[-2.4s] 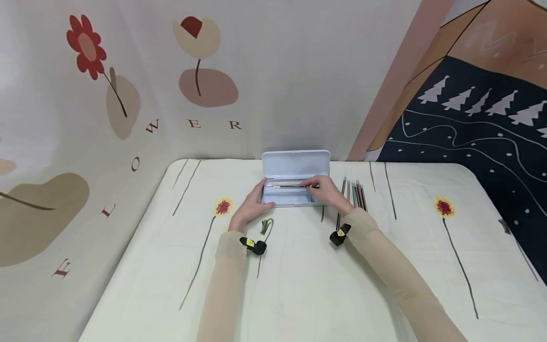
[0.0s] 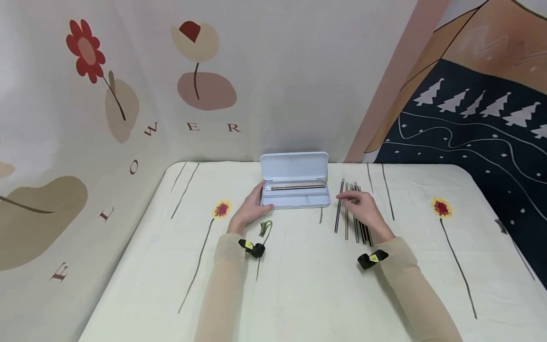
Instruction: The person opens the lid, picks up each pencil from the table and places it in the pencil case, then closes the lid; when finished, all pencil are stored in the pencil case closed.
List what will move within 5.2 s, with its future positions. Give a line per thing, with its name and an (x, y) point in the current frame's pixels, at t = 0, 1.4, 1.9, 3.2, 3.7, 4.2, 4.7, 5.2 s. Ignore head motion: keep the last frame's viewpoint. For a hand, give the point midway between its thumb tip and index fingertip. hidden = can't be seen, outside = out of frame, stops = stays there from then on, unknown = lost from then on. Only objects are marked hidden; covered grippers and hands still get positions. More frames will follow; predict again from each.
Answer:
black pencil: (364, 213) (364, 213) (365, 215) (368, 204) (362, 202) (350, 197) (335, 195) (322, 191)
right hand: (334, 199) (360, 206) (358, 204) (364, 201) (357, 199) (344, 196) (331, 194) (318, 192)

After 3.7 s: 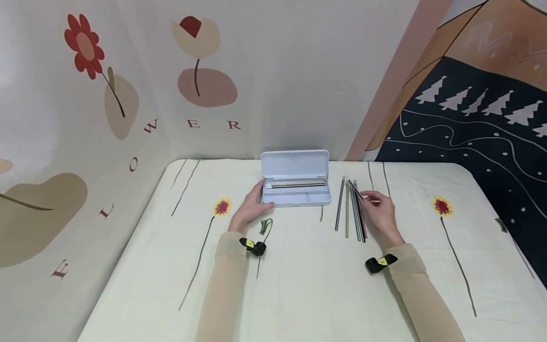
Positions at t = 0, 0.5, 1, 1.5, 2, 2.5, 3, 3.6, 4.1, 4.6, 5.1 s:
black pencil: (363, 200) (351, 195) (336, 193) (322, 190) (313, 188) (300, 188) (295, 188) stops
right hand: (357, 197) (345, 194) (331, 192) (319, 190) (306, 188) (293, 187) (287, 188) (291, 188) (300, 187) (314, 190) (331, 193)

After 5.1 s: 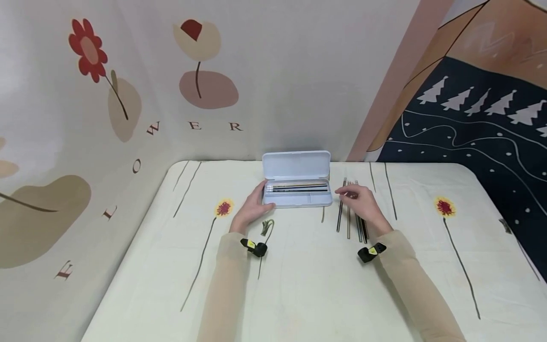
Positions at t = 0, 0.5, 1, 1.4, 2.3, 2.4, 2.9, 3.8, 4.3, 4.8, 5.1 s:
red pencil: (361, 209) (361, 209) (361, 209) (362, 211) (364, 203) (362, 202) (357, 200) (341, 195) (325, 191) (311, 187) (305, 185)
right hand: (332, 194) (347, 198) (356, 201) (356, 202) (357, 200) (358, 200) (354, 201) (339, 198) (326, 194) (311, 190) (303, 187)

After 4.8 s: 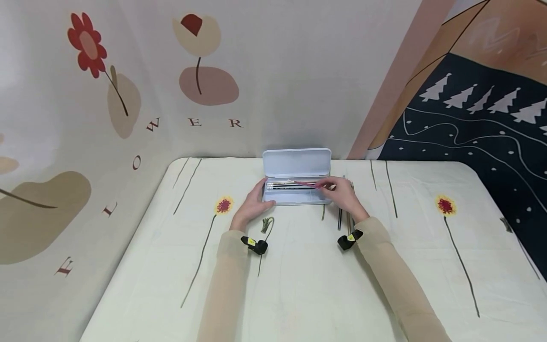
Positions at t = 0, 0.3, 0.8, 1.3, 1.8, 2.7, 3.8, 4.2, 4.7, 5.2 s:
red pencil: (311, 185) (305, 183) (298, 181) (296, 187) stops
right hand: (312, 188) (303, 185) (294, 184) (290, 186) (300, 187) (321, 194) (352, 202) stops

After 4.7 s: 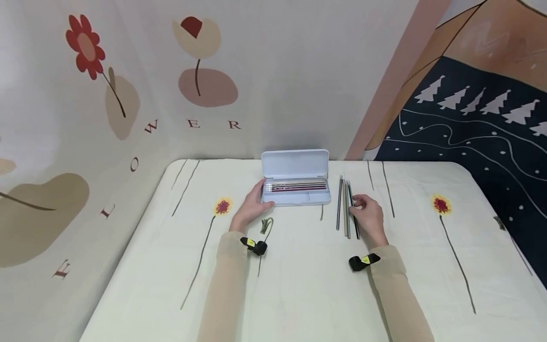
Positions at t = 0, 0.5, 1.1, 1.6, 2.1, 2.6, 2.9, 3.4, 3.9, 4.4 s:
dark green pencil: (354, 210) (356, 206) (347, 200) (332, 192) (315, 188) (304, 185) (299, 184) (295, 185) stops
right hand: (346, 202) (348, 201) (341, 200) (328, 194) (315, 191) (302, 188) (295, 185) (287, 188) (295, 185) (310, 183)

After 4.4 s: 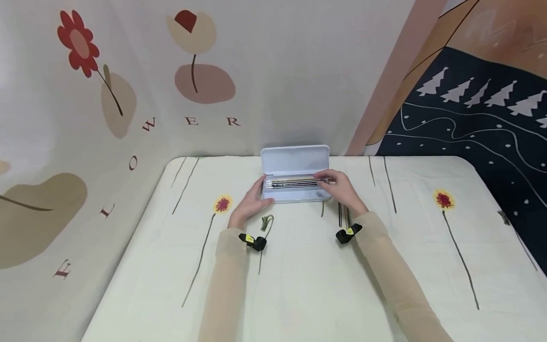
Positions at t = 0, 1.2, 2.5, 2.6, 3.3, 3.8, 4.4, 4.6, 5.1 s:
light teal pencil: (348, 208) (348, 208) (350, 201) (350, 199) (352, 196) (350, 194) (337, 190) (331, 188) (318, 183)
right hand: (310, 180) (344, 191) (342, 194) (343, 194) (345, 193) (343, 194) (332, 191) (328, 189) (314, 186)

